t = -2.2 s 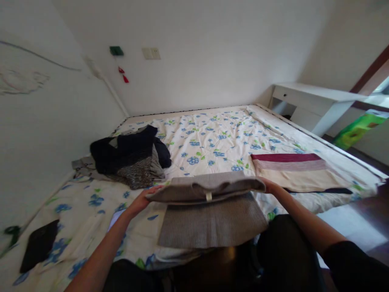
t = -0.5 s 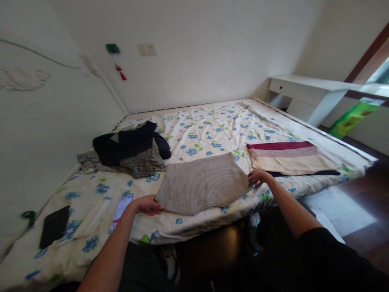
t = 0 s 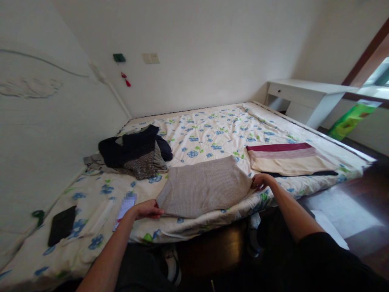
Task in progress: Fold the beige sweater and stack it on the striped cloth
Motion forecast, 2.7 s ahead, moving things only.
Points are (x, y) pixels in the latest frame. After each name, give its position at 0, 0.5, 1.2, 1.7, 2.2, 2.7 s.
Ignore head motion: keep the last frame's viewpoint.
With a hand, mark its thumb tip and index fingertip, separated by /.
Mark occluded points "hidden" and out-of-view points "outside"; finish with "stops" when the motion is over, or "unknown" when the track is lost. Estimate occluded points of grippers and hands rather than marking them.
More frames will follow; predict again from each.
left hand: (165, 214)/(162, 210) (172, 188)/(168, 191) (179, 181)/(176, 184) (178, 181)/(174, 183) (171, 193)/(171, 190) (171, 192)/(168, 187)
right hand: (252, 191)/(250, 186) (239, 172)/(240, 171) (234, 171)/(238, 167) (236, 169)/(239, 167) (238, 172)/(241, 173) (240, 177)/(243, 176)

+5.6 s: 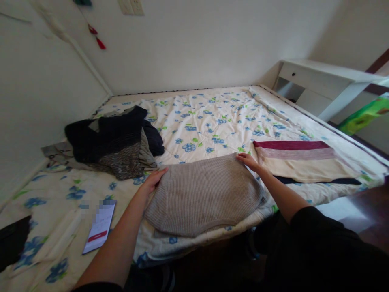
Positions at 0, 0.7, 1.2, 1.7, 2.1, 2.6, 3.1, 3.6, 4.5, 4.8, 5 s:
beige ribbed sweater: (202, 194) (203, 189) (206, 189) (208, 185) (207, 194) (199, 191) (201, 190) (205, 191) (208, 185) (204, 191) (200, 190)
right hand: (235, 156)/(236, 157) (239, 151)/(235, 155) (240, 155)/(240, 151) (177, 178)/(176, 170) (193, 175)/(194, 166) (222, 164)/(226, 157) (232, 159)/(234, 155) (232, 153)/(234, 154) (175, 179)/(178, 169) (199, 169)/(202, 161) (213, 165)/(218, 157)

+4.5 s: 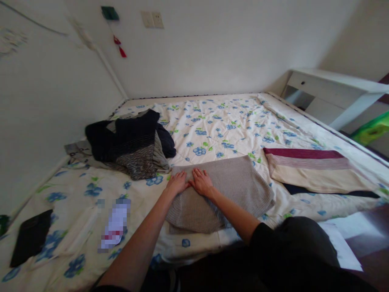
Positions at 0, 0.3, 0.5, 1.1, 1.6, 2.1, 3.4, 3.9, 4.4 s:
beige ribbed sweater: (219, 188) (215, 194) (211, 192) (213, 193) (220, 187) (209, 193) (218, 192) (219, 195) (220, 196)
left hand: (189, 183)/(188, 173) (190, 183)/(187, 173) (189, 182)/(187, 172) (190, 184)/(187, 173) (189, 184)/(188, 173) (189, 183)/(187, 172) (200, 215)/(202, 201) (171, 233)/(164, 225) (182, 234)/(174, 240)
right hand: (188, 180)/(191, 170) (212, 172)/(214, 164) (225, 168)/(230, 160) (233, 163)/(240, 156) (191, 179)/(192, 170) (233, 167)/(236, 159) (246, 198)/(248, 184) (278, 209)/(281, 199) (266, 206)/(273, 208)

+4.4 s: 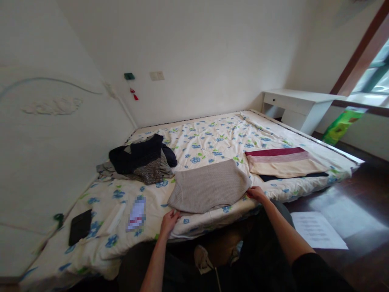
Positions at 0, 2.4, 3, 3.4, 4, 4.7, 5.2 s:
beige ribbed sweater: (208, 186) (211, 208) (280, 146) (285, 162) stops
navy and speckled gray sweater: (140, 158) (140, 158) (140, 158) (140, 158) (140, 158) (142, 157) (134, 150)
left hand: (182, 209)/(178, 215) (176, 203)/(178, 204) (242, 146)/(240, 143) (216, 186)/(214, 183) (188, 195)/(187, 198) (162, 176)/(158, 177) (142, 133)/(146, 137)

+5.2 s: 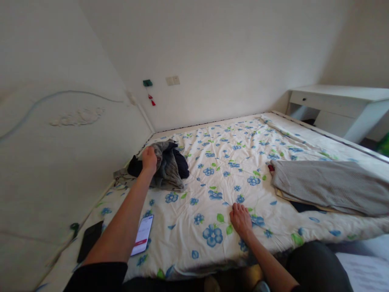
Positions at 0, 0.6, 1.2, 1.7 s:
navy and speckled gray sweater: (146, 161) (202, 251) (201, 243) (223, 228)
left hand: (152, 146)/(155, 151) (199, 193)/(196, 190) (192, 221)/(192, 216) unknown
right hand: (234, 211)/(233, 210) (246, 211)/(245, 210) (221, 274)/(219, 254) (250, 190)/(251, 181)

